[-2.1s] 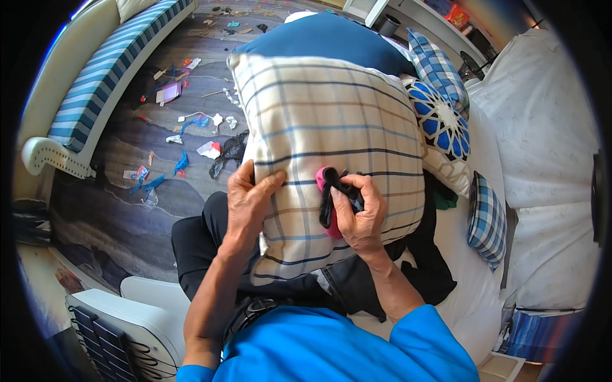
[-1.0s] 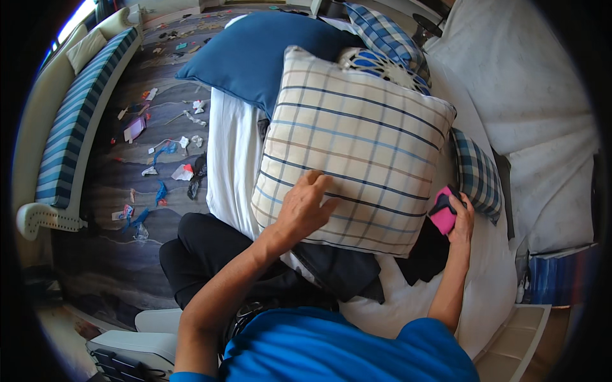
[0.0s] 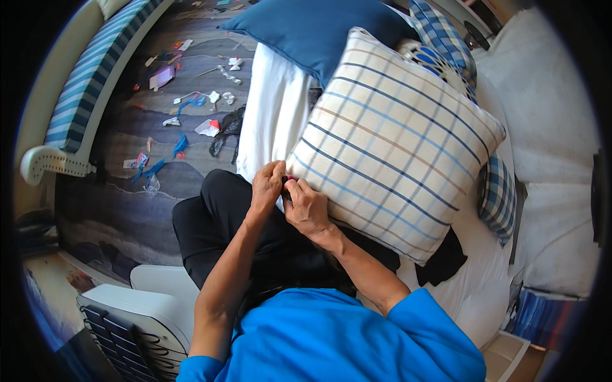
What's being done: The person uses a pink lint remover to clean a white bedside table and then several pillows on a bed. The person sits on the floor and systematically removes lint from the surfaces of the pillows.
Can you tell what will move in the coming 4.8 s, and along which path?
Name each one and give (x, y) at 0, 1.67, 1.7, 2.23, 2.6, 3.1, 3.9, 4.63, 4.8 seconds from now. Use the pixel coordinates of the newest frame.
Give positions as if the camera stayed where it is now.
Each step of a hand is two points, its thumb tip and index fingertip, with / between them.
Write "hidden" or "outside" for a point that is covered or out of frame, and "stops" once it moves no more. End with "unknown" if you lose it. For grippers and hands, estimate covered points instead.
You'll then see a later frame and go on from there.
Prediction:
cream plaid pillow: (397, 145) (383, 140) (383, 140) (366, 147) (365, 154) (362, 159) (364, 156) (365, 150) (365, 150)
pink and black lint remover: (289, 183) (278, 212) (286, 211) (275, 193) (307, 130) (324, 73) (317, 83) (339, 71) (367, 79)
left hand: (287, 167)/(285, 168) (279, 206)/(282, 197) (280, 208)/(282, 200) (273, 219)/(272, 213) (338, 212)/(327, 176) (343, 208)/(328, 173) (354, 184)/(341, 150) stops
right hand: (289, 198)/(290, 191) (280, 196)/(277, 191) (284, 189)/(283, 186) (281, 194)/(278, 188) (305, 116)/(302, 112) (323, 65)/(320, 63) (312, 73)/(317, 65) (332, 59)/(336, 55) (363, 72)/(365, 67)

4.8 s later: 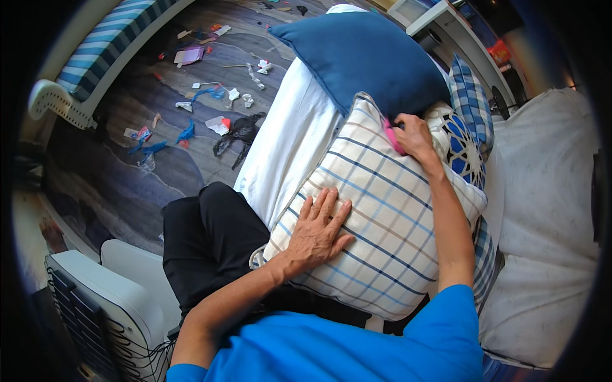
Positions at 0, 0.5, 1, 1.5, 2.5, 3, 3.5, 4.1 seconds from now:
cream plaid pillow: (373, 210) (379, 211) (384, 209) (384, 209) (385, 212) (390, 219) stops
pink and black lint remover: (393, 135) (351, 132) (434, 177) (435, 163) (450, 186) (477, 210) (416, 198) (416, 192)
left hand: (350, 237)/(347, 203) (348, 235)/(344, 201) (387, 216)/(394, 184) (393, 220)/(397, 187) (383, 220)/(388, 193) stops
right hand: (392, 127)/(394, 121) (356, 136)/(357, 134) (437, 170)/(439, 165) (437, 157)/(438, 154) (452, 172)/(454, 173) (478, 206)/(482, 204) (430, 191)/(430, 187) (423, 200)/(424, 194)

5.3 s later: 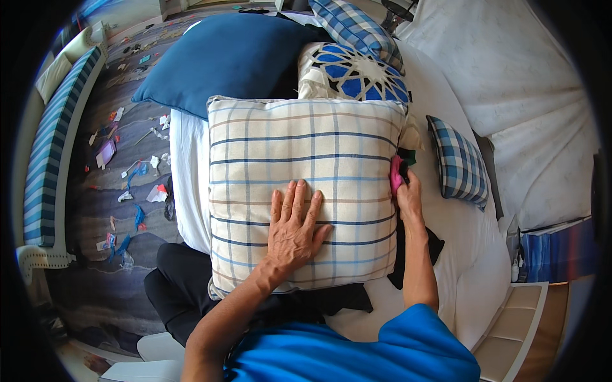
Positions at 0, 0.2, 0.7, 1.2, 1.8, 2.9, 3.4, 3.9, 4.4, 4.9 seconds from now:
cream plaid pillow: (303, 191) (302, 190) (304, 192) (300, 194) (303, 189) (287, 192) (287, 193) (284, 194) (283, 191) (293, 192)
pink and black lint remover: (398, 174) (404, 132) (402, 213) (358, 180) (398, 182) (318, 166) (319, 164) (278, 199) (251, 251) (227, 266)
left hand: (327, 227)/(318, 193) (326, 226)/(316, 192) (326, 228)/(318, 195) (324, 225)/(316, 191) (322, 227)/(313, 195) (309, 240)/(295, 211) (292, 251)/(277, 225) (259, 254)/(247, 235) (244, 257)/(237, 240) (219, 253)/(218, 244)
right hand: (397, 168)/(395, 164) (407, 129)/(403, 128) (400, 204)/(396, 200) (363, 176)/(366, 170) (391, 181)/(393, 176) (318, 164)/(324, 156) (319, 159)/(321, 152) (283, 189)/(281, 182) (257, 240)/(255, 232) (236, 274)/(232, 266)

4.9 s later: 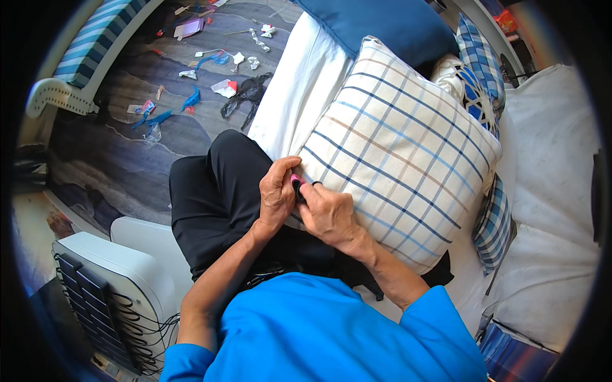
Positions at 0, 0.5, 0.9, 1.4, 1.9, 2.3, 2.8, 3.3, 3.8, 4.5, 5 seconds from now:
cream plaid pillow: (400, 158) (390, 156) (400, 160) (399, 166) (391, 151) (376, 151) (368, 150) (371, 152) (378, 153) (399, 148) (375, 108)
pink and black lint remover: (299, 187) (412, 197) (349, 224) (337, 237) (298, 185) (280, 188) (328, 237) (423, 181) (417, 218) (446, 219) (460, 118)
left hand: (290, 170)/(297, 161) (339, 205)/(344, 182) (343, 229)/(362, 195) (350, 210)/(357, 198) (325, 143)/(331, 137) (277, 137)/(275, 127) (301, 155)/(299, 135) (343, 192)/(351, 168) (354, 213)/(367, 186) (340, 220)/(340, 181) (370, 176)/(375, 137)
right hand: (304, 199)/(306, 189) (418, 195)/(422, 190) (350, 232)/(357, 222) (340, 243)/(345, 235) (306, 184)/(310, 174) (283, 167)/(281, 162) (340, 226)/(338, 224) (428, 181)/(435, 174) (423, 215)/(428, 212) (443, 210)/(447, 202) (458, 112)/(455, 108)

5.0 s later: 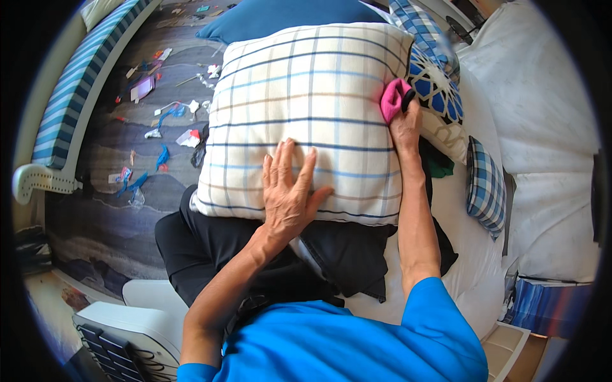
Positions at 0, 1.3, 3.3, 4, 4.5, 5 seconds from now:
pink and black lint remover: (397, 99) (389, 160) (352, 202) (330, 210) (308, 190) (275, 213)
left hand: (323, 190)/(311, 153) (324, 197)/(323, 164) (321, 204)/(322, 170) (317, 208)/(315, 174) (293, 204)/(293, 179) (269, 198)/(274, 181)
right hand: (391, 94)/(389, 91) (400, 144)/(404, 142) (349, 192)/(361, 188) (327, 202)/(333, 197) (309, 189)/(309, 175) (276, 214)/(270, 202)

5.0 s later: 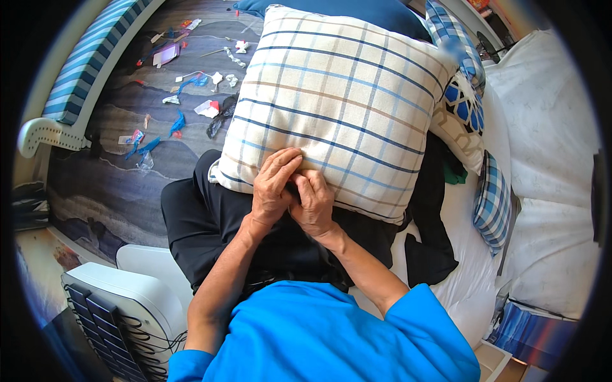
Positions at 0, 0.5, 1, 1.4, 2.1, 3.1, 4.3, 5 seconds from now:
cream plaid pillow: (335, 113) (333, 112) (336, 112) (326, 114) (309, 106) (335, 102) (325, 96) (335, 103)
pink and black lint remover: (295, 190) (370, 216) (389, 222) (401, 211) (381, 194) (394, 170) (379, 130) (393, 149)
left hand: (291, 174)/(300, 157) (296, 175)/(303, 161) (296, 177)/(304, 161) (298, 175)/(304, 160) (313, 173)/(313, 157) (315, 167)/(318, 145) (290, 145)/(288, 123) (280, 145)/(280, 125)
right hand: (295, 191)/(292, 178) (373, 210)/(381, 207) (395, 215)/(402, 213) (407, 199)/(409, 197) (389, 180)/(395, 177) (397, 157)/(404, 159) (386, 121)/(393, 120) (397, 139)/(401, 141)

